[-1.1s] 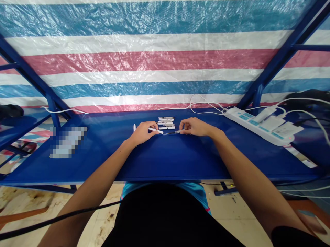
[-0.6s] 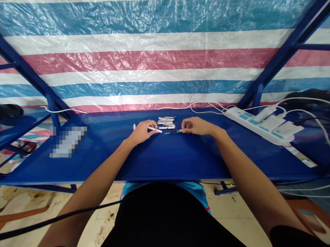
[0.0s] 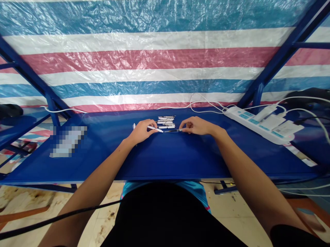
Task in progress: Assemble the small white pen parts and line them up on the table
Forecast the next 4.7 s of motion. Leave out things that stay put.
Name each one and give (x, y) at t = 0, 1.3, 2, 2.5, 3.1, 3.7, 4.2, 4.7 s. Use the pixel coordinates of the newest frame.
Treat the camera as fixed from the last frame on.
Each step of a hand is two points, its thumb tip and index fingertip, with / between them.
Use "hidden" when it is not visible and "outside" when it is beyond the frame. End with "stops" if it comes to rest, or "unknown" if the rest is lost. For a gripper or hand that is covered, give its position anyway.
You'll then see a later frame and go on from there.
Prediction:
left hand: (158, 130)/(156, 130) (160, 132)/(157, 133) (159, 134)/(158, 134) (160, 135)/(158, 135) (159, 136)/(158, 135) (160, 136)/(158, 136) stops
right hand: (180, 131)/(178, 132) (176, 131)/(177, 132) (177, 130)/(178, 132) (174, 131)/(174, 133) stops

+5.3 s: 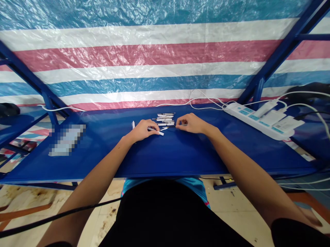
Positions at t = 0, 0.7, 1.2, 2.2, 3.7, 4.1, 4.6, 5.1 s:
white pen barrel: (156, 132) (160, 132) (160, 133) (165, 133) stops
left hand: (161, 132)/(160, 133) (163, 133)/(162, 133) (159, 134)/(156, 133) (161, 125)/(162, 126) (151, 118)/(152, 121) (156, 120)/(155, 123) (157, 125)/(157, 127) (158, 127)/(159, 130)
right hand: (176, 127)/(177, 130) (177, 125)/(177, 128) (174, 127)/(176, 130) (173, 127)/(172, 127) (171, 127)/(170, 128) (172, 123)/(170, 125) (171, 123)/(168, 125) (171, 124)/(167, 123)

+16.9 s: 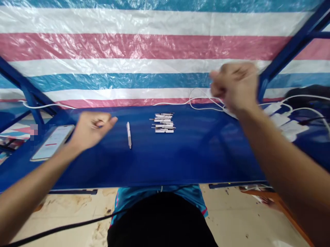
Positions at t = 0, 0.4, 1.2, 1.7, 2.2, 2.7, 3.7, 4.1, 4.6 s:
white click pen: (129, 135) (129, 135) (127, 129) (126, 128) (127, 134) (128, 135) (134, 129) (136, 130) (133, 121)
left hand: (116, 118)/(103, 131) (130, 126)/(125, 136) (127, 130)/(127, 144) (132, 127)/(129, 138) (122, 126)/(113, 137) (128, 128)/(122, 136) (131, 130)/(131, 134) (132, 131)/(132, 133) (129, 124)/(130, 125)
right hand: (206, 73)/(215, 90) (171, 121)/(189, 124) (180, 114)/(185, 130) (173, 111)/(191, 120) (172, 117)/(189, 124) (172, 119)/(188, 124) (171, 121)/(169, 121) (171, 122)/(170, 124) (173, 121)/(170, 125)

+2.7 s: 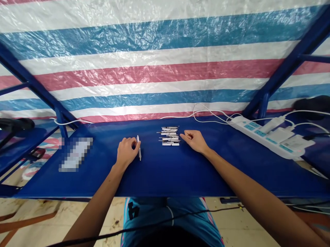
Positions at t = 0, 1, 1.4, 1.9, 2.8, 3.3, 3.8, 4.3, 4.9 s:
white click pen: (139, 148) (144, 142) (146, 143) (144, 136) (145, 140) (159, 130) (159, 133) (160, 137) (161, 139)
left hand: (138, 141)/(134, 148) (141, 143)/(141, 146) (143, 144)/(142, 146) (140, 139)/(141, 140) (154, 142)/(151, 142) (165, 132)/(160, 134) (160, 134)/(160, 132) (164, 137)/(165, 137) (165, 138)/(164, 138)
right hand: (178, 134)/(192, 138) (177, 136)/(175, 135) (177, 136)/(177, 139) (178, 136)/(176, 140) (170, 141)/(166, 138) (170, 134)/(170, 138) (169, 136)/(169, 139) (168, 137)/(166, 140) (171, 139)/(171, 144)

